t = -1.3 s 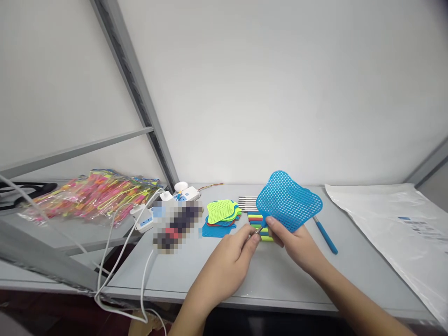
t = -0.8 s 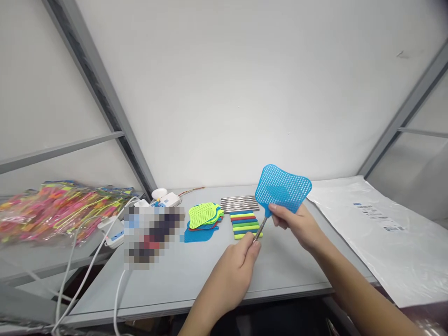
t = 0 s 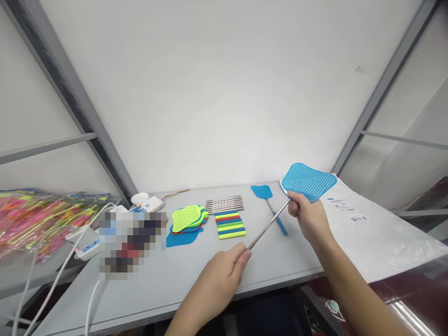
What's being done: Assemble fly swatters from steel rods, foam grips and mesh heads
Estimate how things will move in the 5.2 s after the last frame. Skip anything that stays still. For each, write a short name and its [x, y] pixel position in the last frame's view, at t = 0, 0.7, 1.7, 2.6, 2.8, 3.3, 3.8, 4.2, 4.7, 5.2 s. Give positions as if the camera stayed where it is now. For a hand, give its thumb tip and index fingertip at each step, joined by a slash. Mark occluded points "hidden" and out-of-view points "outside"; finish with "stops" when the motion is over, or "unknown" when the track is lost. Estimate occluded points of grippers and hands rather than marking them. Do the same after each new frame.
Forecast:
blue fly swatter with steel shaft: [266, 229] [265, 232] [286, 219] [292, 211] [297, 208] [295, 210] [299, 207] [291, 223] [265, 243] [255, 256]
left hand: [250, 251]/[244, 272] [242, 263]/[237, 282] [249, 263]/[241, 284] [241, 271]/[236, 297] [232, 278]/[227, 304] [202, 282]/[193, 297] [202, 261]/[202, 278] [196, 269]/[195, 285] [193, 275]/[191, 294] [214, 281]/[215, 303]
right hand: [286, 196]/[296, 213] [264, 222]/[264, 244] [279, 214]/[274, 227] [273, 223]/[266, 235] [295, 199]/[287, 211] [292, 200]/[287, 212] [281, 208]/[267, 215] [325, 190]/[308, 187] [279, 212]/[255, 216] [260, 224]/[233, 226]

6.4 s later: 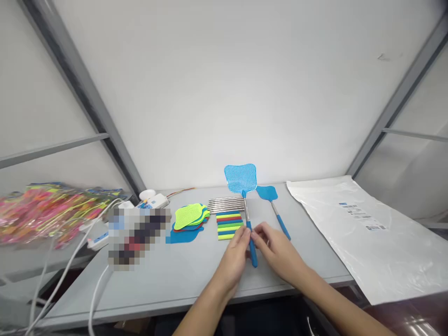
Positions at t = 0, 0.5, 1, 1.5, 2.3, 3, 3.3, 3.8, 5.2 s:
blue fly swatter with steel shaft: [247, 215] [288, 192] [280, 202] [278, 204] [270, 207] [254, 206] stops
blue fly swatter with steel shaft: [274, 208] [274, 208] [270, 205] [268, 207] [237, 191] stops
telescopic steel rod: hidden hidden hidden hidden hidden [221, 199] [224, 187] [231, 232] [247, 209]
blue foam grip: [227, 232] [227, 232] [227, 232] [227, 232] [227, 232] [227, 232] [227, 232] hidden [242, 202]
left hand: [249, 229]/[252, 232] [282, 226]/[287, 221] [285, 232]/[282, 228] [283, 235]/[281, 226] [231, 226]/[225, 232] [216, 228]/[212, 232] [213, 233]/[214, 237] [220, 243]/[214, 239] [222, 234]/[218, 237]
right hand: [253, 234]/[254, 238] [294, 216]/[295, 207] [289, 222]/[286, 215] [288, 224]/[282, 217] [279, 240]/[284, 224] [223, 198]/[225, 199] [225, 188]/[225, 190] [237, 230]/[234, 236] [245, 206]/[244, 203]

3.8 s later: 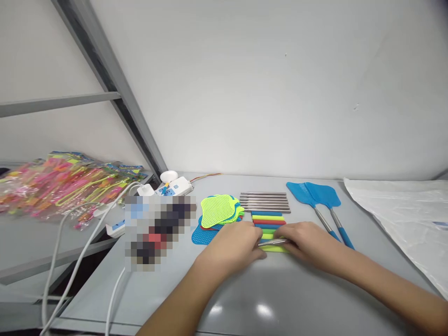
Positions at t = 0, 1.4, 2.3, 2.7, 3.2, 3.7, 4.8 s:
telescopic steel rod: [277, 242] [305, 215] [355, 214] [344, 201] [348, 206] [330, 233] [192, 252]
blue foam grip: hidden [295, 204] [273, 225] [287, 243] [294, 247] [294, 253] hidden
left hand: [263, 257]/[255, 249] [263, 242]/[258, 245] [282, 223]/[283, 229] [299, 244]/[296, 251] [303, 248]/[303, 257] [305, 253]/[303, 263] [189, 278]/[202, 285]
right hand: [287, 242]/[282, 249] [302, 211]/[297, 205] [338, 200]/[319, 214] [334, 178]/[327, 200] [339, 185]/[333, 210] [338, 187]/[330, 202] [188, 247]/[187, 226]

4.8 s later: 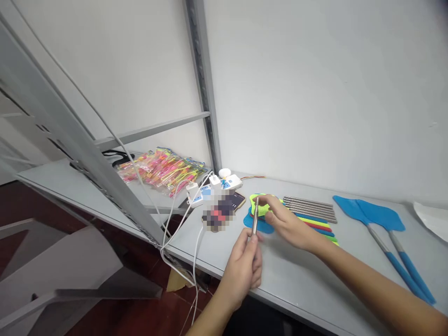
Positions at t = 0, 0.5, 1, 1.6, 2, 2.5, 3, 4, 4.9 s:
telescopic steel rod: [255, 219] [246, 214] [304, 222] [335, 241] [333, 240] [334, 241] [332, 242] [281, 210] [274, 211]
blue foam grip: hidden [246, 252] hidden hidden hidden hidden hidden [277, 251] [273, 251]
neon green mesh swatter head: [262, 204] [260, 203] [337, 190] [359, 204] [360, 204] [362, 205] [361, 205] [324, 201] [311, 202]
left hand: [256, 233]/[261, 244] [245, 220]/[252, 240] [299, 230]/[301, 253] [326, 247]/[334, 267] [326, 246]/[334, 267] [328, 246]/[333, 268] [327, 246]/[332, 267] [285, 223]/[286, 227] [280, 222]/[279, 228]
right hand: [260, 210]/[252, 202] [257, 211]/[250, 204] [374, 178]/[359, 190] [406, 200]/[390, 207] [405, 199]/[390, 206] [408, 200]/[392, 205] [403, 201]/[388, 204] [323, 214]/[313, 216] [271, 214]/[270, 214]

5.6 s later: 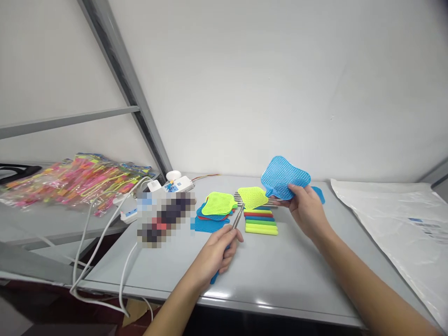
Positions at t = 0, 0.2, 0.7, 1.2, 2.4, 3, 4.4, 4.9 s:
telescopic steel rod: [238, 218] [247, 224] [246, 225] [244, 229] [265, 259] [301, 276] [370, 254] [359, 245]
blue foam grip: [220, 264] [229, 257] [223, 263] [215, 271] outside outside outside outside
blue mesh swatter head: [285, 178] [277, 189] [276, 190] [271, 192] [290, 199] [350, 189] outside outside
left hand: [235, 228]/[241, 241] [240, 231]/[249, 244] [239, 232]/[247, 245] [238, 231]/[243, 252] [256, 263]/[261, 294] [277, 327]/outside outside outside
right hand: [288, 183]/[286, 183] [278, 194]/[280, 196] [277, 197]/[269, 201] [269, 203]/[263, 207] [273, 215]/[288, 231] [301, 254]/[327, 289] [370, 208]/[360, 237] [317, 256]/[311, 283]

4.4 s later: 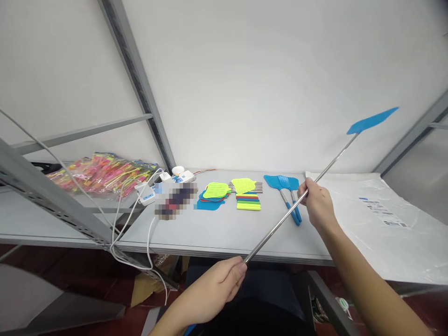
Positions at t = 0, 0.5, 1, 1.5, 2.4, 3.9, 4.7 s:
telescopic steel rod: [299, 201] [293, 196] [299, 185] [311, 199] [248, 217] [310, 187] [302, 194]
blue foam grip: [191, 329] [203, 323] [245, 249] [234, 257] [202, 251] [310, 209] [304, 217]
blue mesh swatter head: [371, 121] [352, 115] [369, 105] [414, 119] [310, 167] [309, 169] [301, 179]
left hand: [247, 262]/[240, 286] [244, 258]/[248, 277] [242, 252]/[246, 270] [230, 254]/[231, 273] [199, 247]/[199, 265] [294, 221]/[297, 213] [300, 220]/[301, 207]
right hand: [306, 180]/[302, 198] [274, 207]/[271, 223] [271, 208]/[266, 224] [292, 194]/[269, 199] [303, 179]/[286, 179] [309, 191]/[310, 202] [303, 202]/[303, 207]

